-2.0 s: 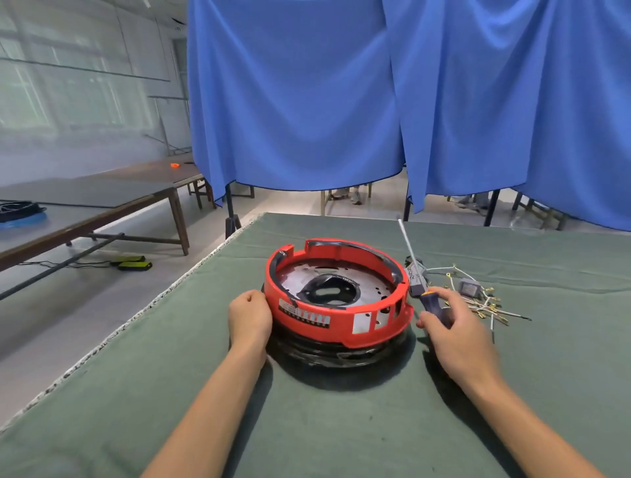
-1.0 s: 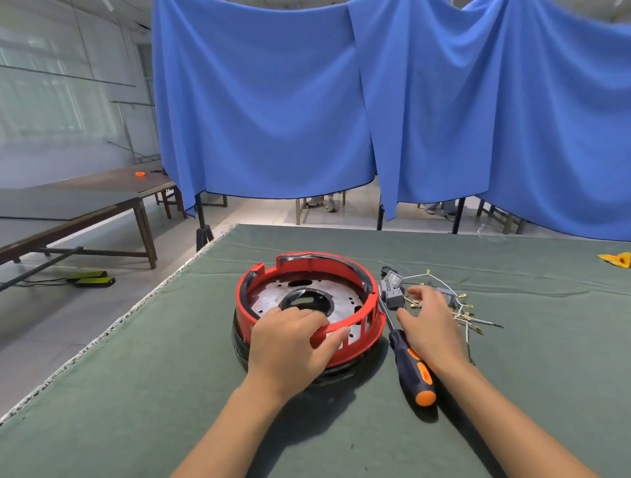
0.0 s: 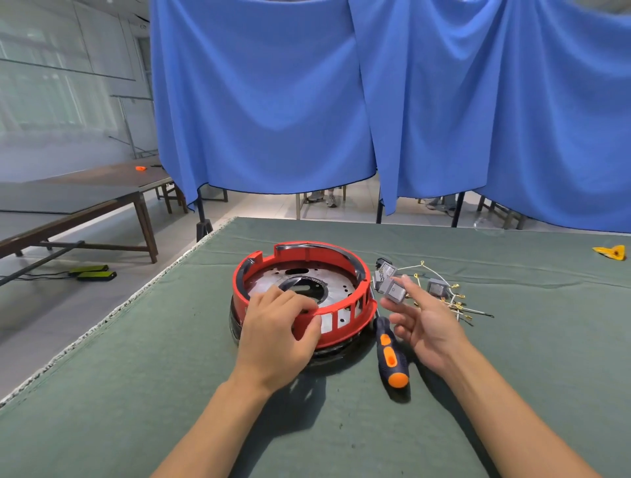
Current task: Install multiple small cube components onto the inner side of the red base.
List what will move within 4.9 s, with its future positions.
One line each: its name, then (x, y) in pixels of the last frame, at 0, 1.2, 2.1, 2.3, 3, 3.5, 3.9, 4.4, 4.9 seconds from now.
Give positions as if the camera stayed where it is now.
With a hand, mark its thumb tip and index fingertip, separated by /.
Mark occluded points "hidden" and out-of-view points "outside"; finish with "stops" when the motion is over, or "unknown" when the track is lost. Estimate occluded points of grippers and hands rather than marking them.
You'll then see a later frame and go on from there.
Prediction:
small grey cube switch: (395, 292) (336, 323) (327, 336) (323, 334) (326, 334) (327, 332) (326, 338) (322, 342) (323, 343)
left hand: (319, 314)/(317, 312) (263, 314)/(285, 303) (297, 318)/(314, 307) (299, 319)/(317, 308) (306, 318)/(318, 309) (329, 328)/(321, 307) (326, 322)/(323, 306) (322, 317)/(321, 304) (319, 334)/(321, 306)
right hand: (399, 277)/(388, 281) (331, 329)/(337, 319) (326, 335)/(330, 327) (323, 336)/(332, 323) (330, 331)/(340, 330) (329, 328)/(339, 331) (329, 317)/(334, 285) (326, 311)/(330, 304) (332, 333)/(330, 301)

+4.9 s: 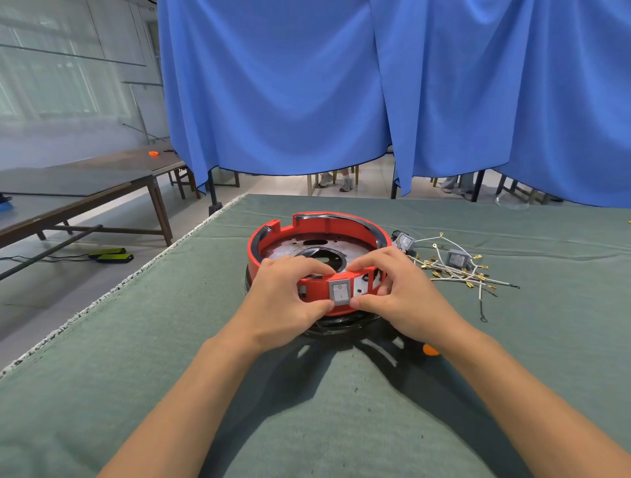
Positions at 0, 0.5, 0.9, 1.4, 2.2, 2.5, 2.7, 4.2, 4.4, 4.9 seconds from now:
red round base: (319, 269) (320, 268) (307, 261) (305, 253) (312, 262) stops
small grey cube switch: (340, 292) (320, 282) stops
small grey cube switch: hidden hidden (397, 255) (407, 248) (392, 253) (390, 239) (376, 241) (349, 279) stops
left hand: (334, 300)/(336, 271) (348, 285)/(347, 268) (339, 271)/(331, 271) (337, 263)/(336, 259) (329, 273)/(335, 269) (309, 263)/(326, 261) (297, 262)/(321, 260) (310, 279)/(324, 265) (312, 279)/(324, 265) (333, 276)/(334, 268)
right hand: (347, 299)/(345, 267) (356, 286)/(349, 264) (406, 258)/(397, 247) (398, 248)/(404, 241) (380, 240)/(368, 240) (376, 228)/(387, 231) (364, 238)/(371, 240) (345, 289)/(362, 284) (338, 290)/(361, 286) (334, 284)/(365, 285)

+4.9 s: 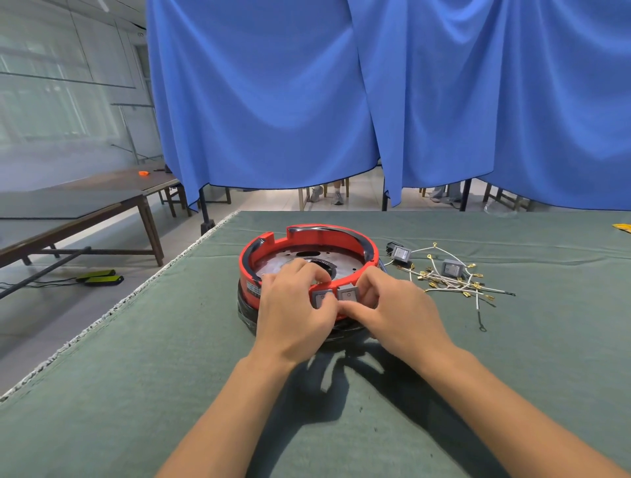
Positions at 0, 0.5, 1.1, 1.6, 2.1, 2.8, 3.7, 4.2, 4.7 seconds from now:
small grey cube switch: (401, 254) (401, 254) (401, 254) (401, 254) (401, 254) (401, 253) (401, 238) (375, 268) (364, 264)
left hand: (332, 292)/(332, 284) (345, 285)/(331, 285) (345, 282)/(332, 286) (336, 304)/(334, 286) (335, 301)/(332, 287) (363, 263)/(353, 280) (351, 269)/(345, 294) (342, 272)/(337, 294) (348, 259)/(355, 264)
right hand: (333, 300)/(364, 299) (350, 285)/(351, 251) (349, 285)/(348, 276) (353, 301)/(348, 276) (352, 299)/(349, 276) (415, 259)/(405, 253) (399, 245)/(406, 235) (363, 272)/(373, 257) (353, 275)/(355, 250)

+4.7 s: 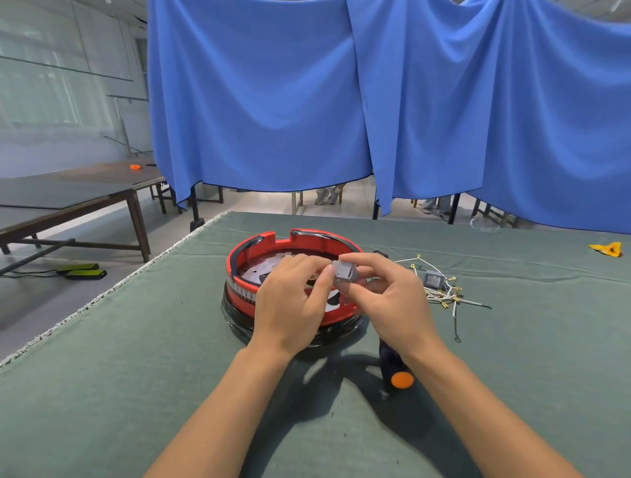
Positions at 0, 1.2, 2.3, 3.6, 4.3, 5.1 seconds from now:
red round base: (294, 287) (295, 288) (295, 287) (301, 287) (303, 287) (305, 278)
small grey cube switch: (344, 271) (340, 299) (337, 299) stops
left hand: (330, 265)/(337, 271) (308, 279)/(322, 284) (345, 290)/(324, 283) (331, 307)/(320, 287) (344, 289)/(334, 283) (341, 287)/(338, 279)
right hand: (333, 281)/(336, 257) (329, 300)/(346, 291) (341, 289)/(342, 259) (339, 311)/(335, 281) (375, 279)/(365, 261) (430, 279)/(435, 269)

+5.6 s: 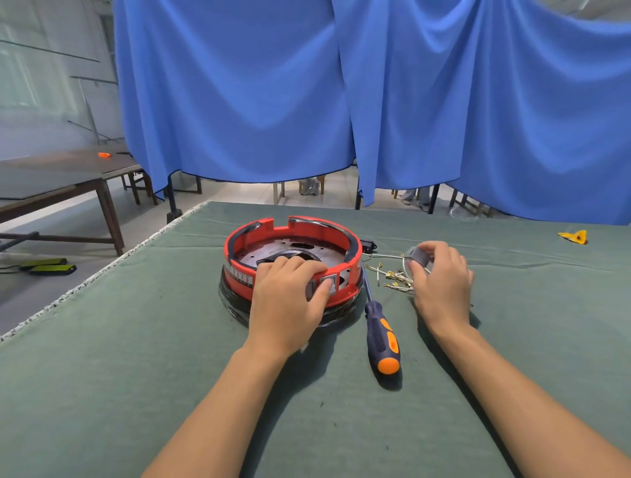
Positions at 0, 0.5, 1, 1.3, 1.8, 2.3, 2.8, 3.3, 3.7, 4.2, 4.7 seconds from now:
small grey cube switch: (418, 259) (348, 279) (344, 293) (342, 291) (344, 292) (343, 293) (337, 295) (330, 297) stops
left hand: (329, 279)/(324, 271) (321, 281)/(322, 270) (322, 284)/(322, 270) (319, 285)/(318, 272) (345, 282)/(327, 271) (339, 280)/(325, 270) (334, 275)/(322, 279) (327, 277)/(318, 280) (329, 281)/(320, 277) (325, 287)/(319, 279) (325, 296)/(319, 280)
right hand: (411, 260)/(419, 250) (349, 276)/(347, 268) (344, 290)/(339, 282) (348, 286)/(344, 282) (353, 284)/(349, 285) (348, 285)/(347, 286) (338, 280)/(327, 266) (328, 280)/(327, 271) (337, 283)/(328, 271) (334, 283)/(328, 274) (337, 288)/(328, 270)

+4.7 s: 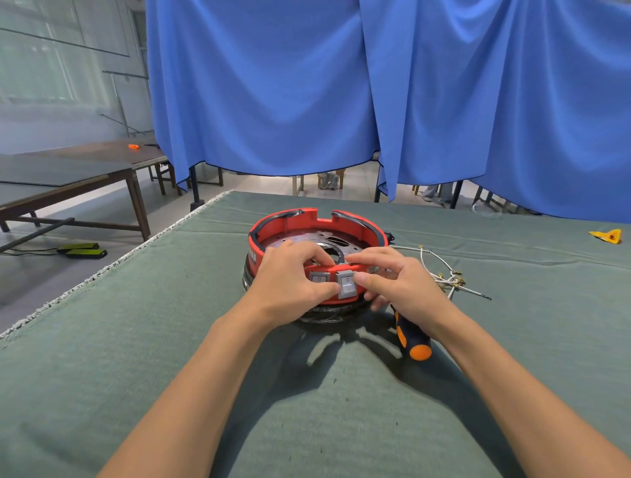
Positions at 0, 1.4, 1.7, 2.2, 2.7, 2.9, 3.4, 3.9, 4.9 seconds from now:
red round base: (317, 264) (321, 265) (321, 265) (320, 266) (300, 273) (288, 279) (285, 281) (291, 261) (289, 255)
black power socket: (389, 238) (389, 238) (389, 238) (389, 238) (389, 238) (389, 238) (389, 238) (380, 233) (414, 232)
left hand: (342, 280)/(336, 264) (340, 267)/(336, 266) (337, 285)/(336, 265) (337, 273)/(345, 264) (312, 245)/(307, 267) (351, 248)/(335, 275) (344, 262)/(330, 282) (330, 245)/(318, 275) (340, 257)/(340, 252)
right hand: (353, 273)/(346, 256) (346, 271)/(344, 261) (354, 290)/(346, 262) (355, 283)/(344, 259) (352, 292)/(345, 271) (365, 273)/(355, 263) (378, 278)/(360, 260) (392, 234)/(383, 228) (400, 235)/(419, 225)

